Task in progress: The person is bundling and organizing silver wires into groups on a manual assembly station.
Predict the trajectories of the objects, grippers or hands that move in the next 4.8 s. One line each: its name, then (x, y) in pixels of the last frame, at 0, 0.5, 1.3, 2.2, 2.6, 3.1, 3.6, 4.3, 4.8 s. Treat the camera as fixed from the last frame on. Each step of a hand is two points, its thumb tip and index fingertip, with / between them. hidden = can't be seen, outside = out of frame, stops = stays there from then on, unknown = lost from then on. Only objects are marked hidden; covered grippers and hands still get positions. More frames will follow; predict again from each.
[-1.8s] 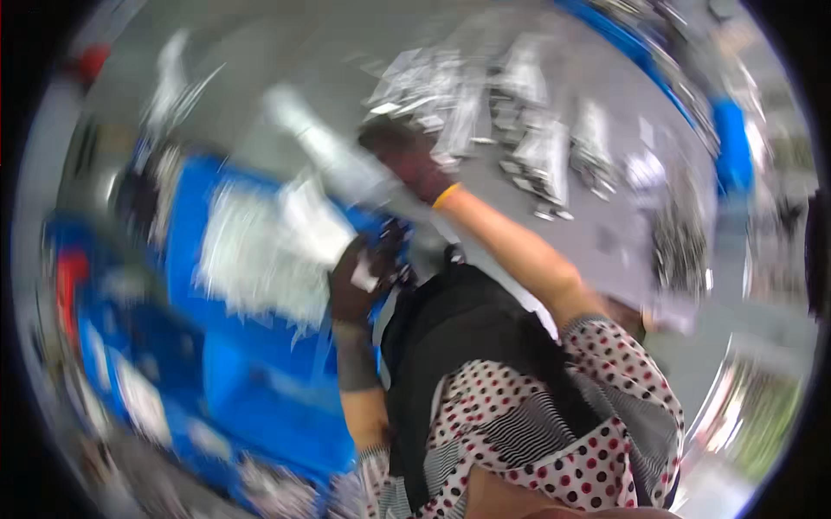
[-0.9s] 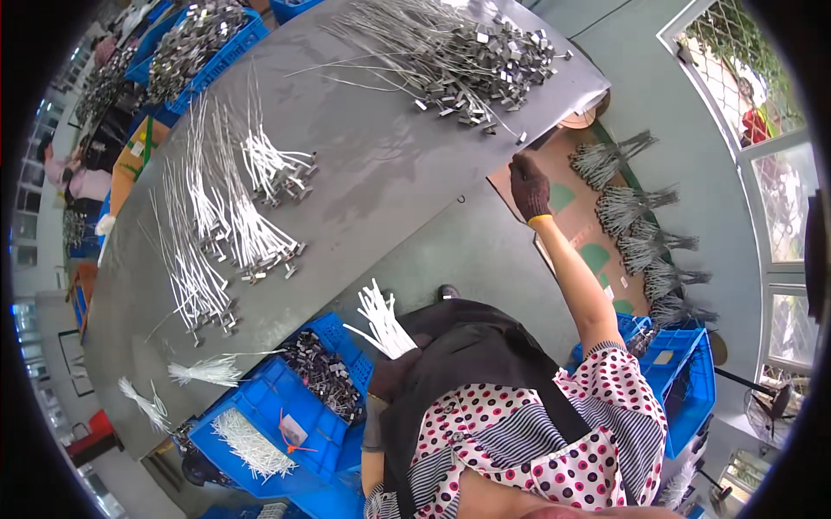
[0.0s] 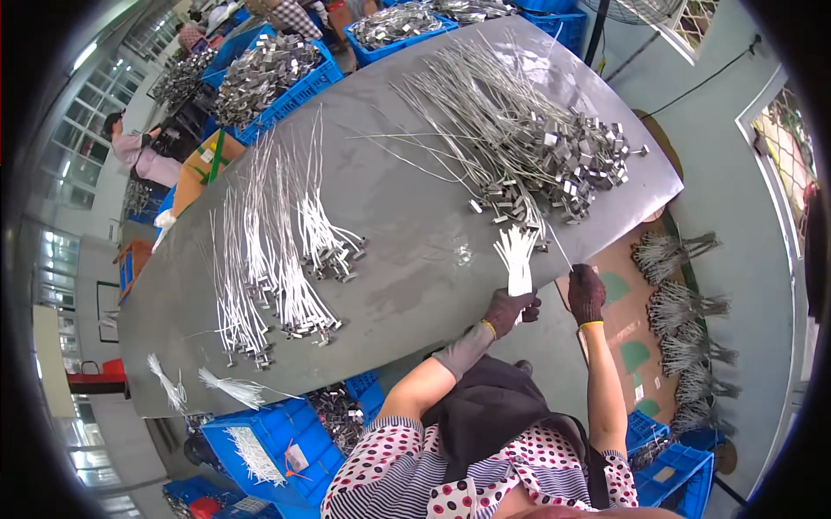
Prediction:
bundle of white sleeves: (518, 263) (539, 263) (490, 254) (494, 231) (471, 221) (504, 243) (530, 243) (494, 241) (519, 245)
silver wire with metal clip: (549, 228) (576, 340) (572, 353) (453, 203) (414, 205) stops
silver wire with metal clip: hidden hidden hidden hidden (528, 194) (559, 224) (578, 342) (566, 334) (483, 203)
left hand: (535, 295)/(534, 294) (560, 299)/(562, 295) (522, 262)/(525, 255) (510, 280)/(515, 270) (474, 248)/(464, 259) (525, 277)/(525, 275) (557, 269)/(556, 269) (526, 262)/(529, 260) (544, 279)/(541, 280)
right hand: (573, 273)/(576, 270) (590, 419)/(587, 422) (598, 431)/(595, 439) (521, 231)/(524, 234) (544, 241)/(550, 241) (577, 272)/(574, 265) (582, 429)/(579, 434) (589, 411)/(587, 415) (550, 259)/(544, 263)

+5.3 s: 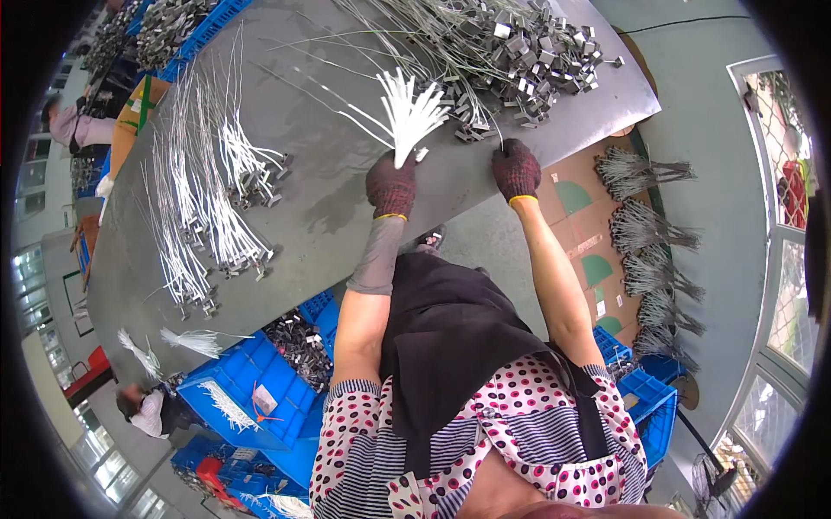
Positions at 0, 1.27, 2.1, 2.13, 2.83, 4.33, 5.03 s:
bundle of white sleeves: (408, 122) (400, 136) (423, 124) (415, 123) (464, 159) (339, 146) (429, 139)
silver wire with metal clip: (480, 101) (520, 258) (370, 110) (362, 111) (344, 109) hidden hidden
silver wire with metal clip: hidden hidden hidden hidden (497, 143) (482, 235) (387, 102)
left hand: (416, 154)/(409, 159) (443, 149)/(447, 146) (446, 163)/(447, 169) (436, 159)/(439, 164) (483, 195)/(482, 192) (378, 148)/(384, 146) (461, 171)/(460, 171)
right hand: (499, 147)/(512, 145) (556, 348)/(553, 349) (476, 136)/(490, 127) (480, 129)/(496, 118) (535, 225)/(527, 216) (555, 323)/(552, 327) (459, 146)/(467, 142)

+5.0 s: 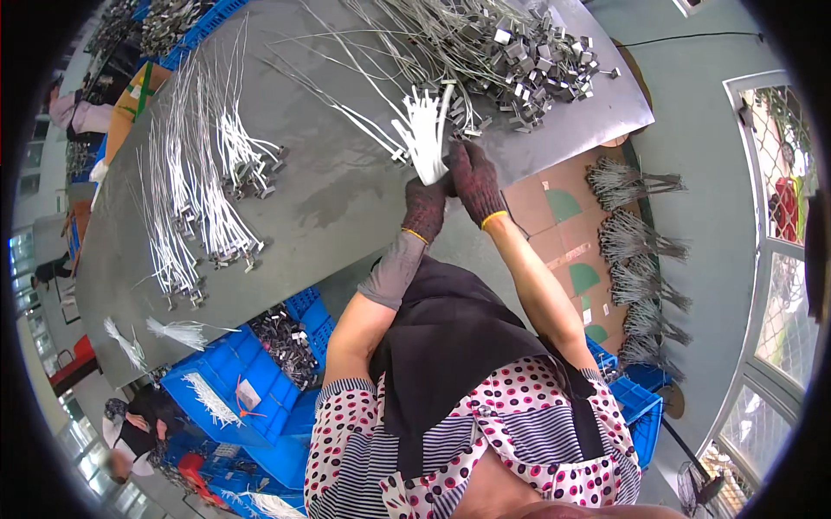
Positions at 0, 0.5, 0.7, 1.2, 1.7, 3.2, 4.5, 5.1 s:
bundle of white sleeves: (425, 139) (388, 133) (373, 132) (497, 176) (471, 136) (475, 169) (427, 136) (361, 127)
silver wire with metal clip: (386, 100) (358, 107) hidden hidden hidden hidden hidden hidden
silver wire with metal clip: hidden hidden (468, 102) (485, 122) (507, 178) (422, 118) (391, 118) (349, 104)
left hand: (454, 172)/(453, 172) (384, 165)/(375, 172) (391, 159)/(393, 164) (517, 219)/(514, 211) (498, 160)/(501, 163) (494, 205)/(492, 203) (456, 169)/(453, 174) (390, 148)/(390, 153)
right hand: (454, 147)/(462, 143) (480, 126)/(483, 122) (495, 148)/(497, 145) (514, 179)/(511, 169) (525, 243)/(518, 246) (520, 204)/(507, 202) (472, 153)/(453, 167) (495, 147)/(495, 150)

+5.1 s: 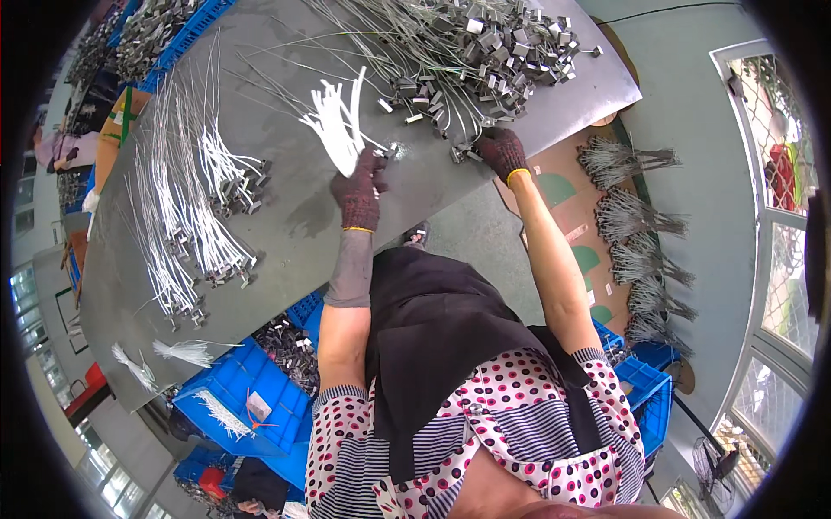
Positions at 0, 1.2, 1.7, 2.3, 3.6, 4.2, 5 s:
bundle of white sleeves: (339, 132) (427, 132) (434, 162) (428, 144) (442, 143) (387, 130) (311, 165)
silver wire with metal clip: (454, 99) (514, 253) (485, 230) (389, 126) hidden hidden hidden
silver wire with metal clip: hidden hidden hidden hidden (500, 254) (491, 251) (456, 223)
left hand: (370, 150)/(372, 155) (464, 151)/(468, 148) (465, 190)/(469, 186) (459, 184)/(460, 172) (472, 172)/(475, 171) (424, 150)/(430, 144) (350, 155)/(358, 153)
right hand: (479, 138)/(479, 141) (540, 352)/(539, 348) (527, 293)/(523, 297) (468, 147)/(458, 157) (527, 336)/(524, 337) (534, 322)/(532, 326) (531, 297)/(534, 302)

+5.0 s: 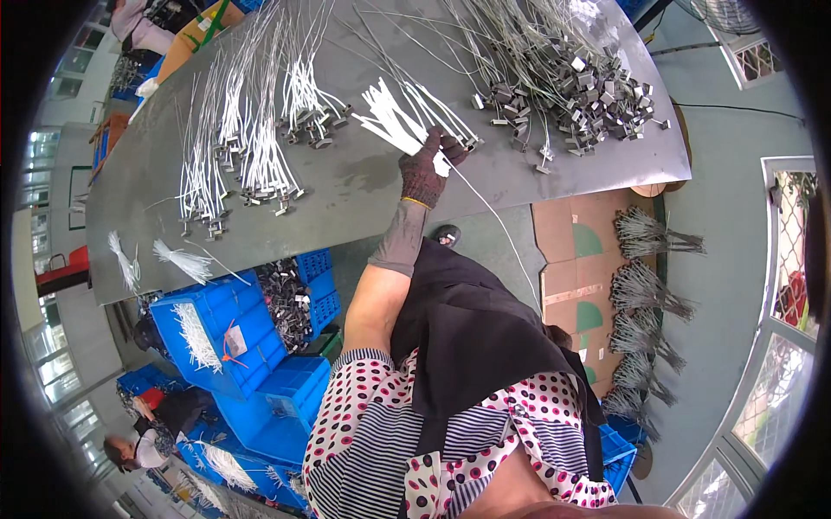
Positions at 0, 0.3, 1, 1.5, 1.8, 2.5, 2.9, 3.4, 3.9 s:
bundle of white sleeves: (397, 125) (385, 120) (442, 129) (462, 127) (462, 121) (413, 152) (455, 255) (489, 187) (528, 178)
silver wire with metal clip: (504, 228) (495, 227) (485, 210) (422, 83) (426, 88) (379, 100) stops
silver wire with metal clip: hidden hidden hidden hidden hidden (543, 109) (543, 114) (567, 147) (549, 272)
left hand: (437, 129)/(443, 132) (422, 125)/(423, 127) (472, 156)/(473, 160) (482, 157)/(480, 162) (484, 152)/(483, 153) (435, 176)/(446, 178) (463, 289)/(471, 288) (511, 217)/(511, 217) (542, 207)/(546, 210)
right hand: (540, 326)/(541, 333) (539, 328)/(538, 333) (529, 286)/(525, 290) (520, 199)/(510, 202) (491, 123)/(490, 136) (543, 152)/(548, 147) (548, 154)/(549, 150) (580, 216)/(578, 208) (548, 335)/(546, 333)

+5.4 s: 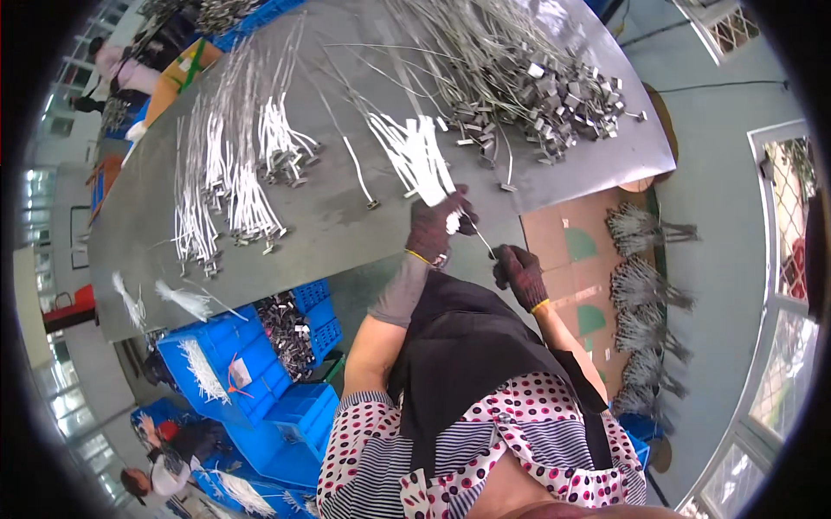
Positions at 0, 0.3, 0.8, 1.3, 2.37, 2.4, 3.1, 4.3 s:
bundle of white sleeves: (427, 166) (468, 165) (437, 130) (475, 167) (445, 159) (451, 163) (429, 178) (395, 129)
silver wire with metal clip: (451, 195) (422, 123) (401, 121) (386, 117) hidden hidden hidden hidden
silver wire with metal clip: hidden hidden (497, 126) (517, 163) (499, 244) (497, 237) (402, 138) (412, 138)
left hand: (460, 194)/(465, 194) (483, 194)/(483, 184) (445, 162)/(442, 171) (492, 199)/(496, 196) (474, 184)/(480, 181) (480, 193)/(486, 189) (446, 211)/(446, 211) (411, 150)/(424, 157)
right hand: (505, 248)/(496, 259) (496, 170)/(485, 180) (507, 173)/(514, 175) (536, 242)/(532, 235) (537, 330)/(534, 330) (536, 320)/(532, 320) (451, 179)/(439, 190) (419, 213)/(430, 195)

